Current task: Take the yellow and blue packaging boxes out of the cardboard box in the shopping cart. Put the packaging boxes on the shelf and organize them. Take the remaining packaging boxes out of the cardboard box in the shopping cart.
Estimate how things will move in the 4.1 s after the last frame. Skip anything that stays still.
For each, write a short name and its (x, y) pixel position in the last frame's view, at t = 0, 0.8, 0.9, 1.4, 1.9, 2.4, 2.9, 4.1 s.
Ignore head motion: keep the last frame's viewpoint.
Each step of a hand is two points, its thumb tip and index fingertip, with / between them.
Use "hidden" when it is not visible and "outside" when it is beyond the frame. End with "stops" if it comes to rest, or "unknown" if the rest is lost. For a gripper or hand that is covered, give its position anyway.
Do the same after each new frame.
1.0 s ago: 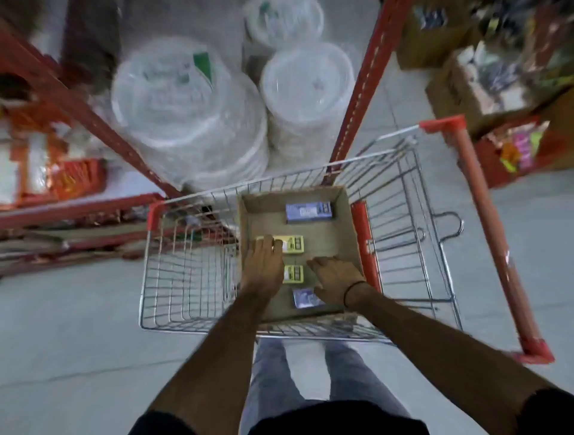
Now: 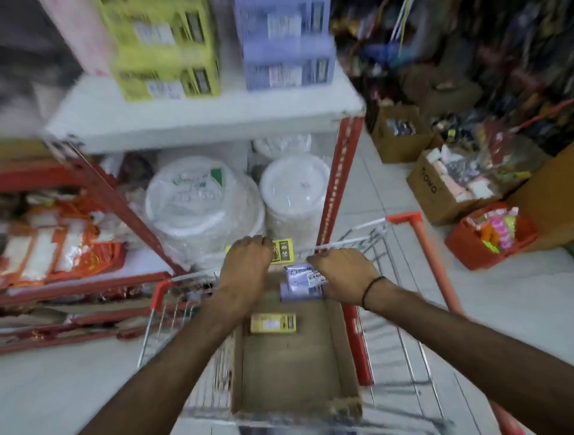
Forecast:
yellow packaging box: (262, 253) (157, 32) (156, 40) (157, 42) (159, 41) (159, 44) (154, 44) (154, 44)
blue packaging box: (316, 275) (274, 29) (274, 34) (279, 38) stops
yellow packaging box: (273, 323) (273, 323) (273, 323) (273, 323) (273, 323) (273, 323) (273, 323) (271, 303)
blue packaging box: (300, 293) (300, 293) (300, 293) (300, 293) (300, 293) (300, 293) (300, 293) (299, 280)
left hand: (247, 266)/(264, 243) (129, 70)/(153, 29) (135, 80)/(155, 41) (143, 67)/(156, 34) (150, 66)/(157, 27) (154, 73)/(158, 25) (250, 258)/(255, 240) (259, 318)/(274, 296)
right hand: (322, 283)/(315, 268) (296, 31)/(276, 15) (295, 36)/(276, 21) (295, 56)/(277, 16) (280, 54)/(277, 8) (281, 57)/(276, 4) (291, 241)/(291, 227) (309, 289)/(303, 269)

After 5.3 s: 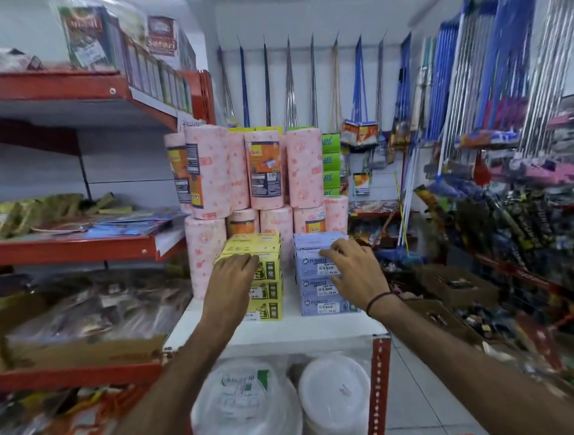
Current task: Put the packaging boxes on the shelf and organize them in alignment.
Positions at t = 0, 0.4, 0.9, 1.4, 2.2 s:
left hand: (238, 293)/(252, 266) (248, 291)/(255, 262) (254, 285)/(256, 256) (245, 303)/(230, 264) (320, 291)/(313, 254)
right hand: (331, 281)/(325, 256) (324, 276)/(325, 254) (322, 274)/(325, 251) (267, 307)/(267, 262) (341, 290)/(352, 250)

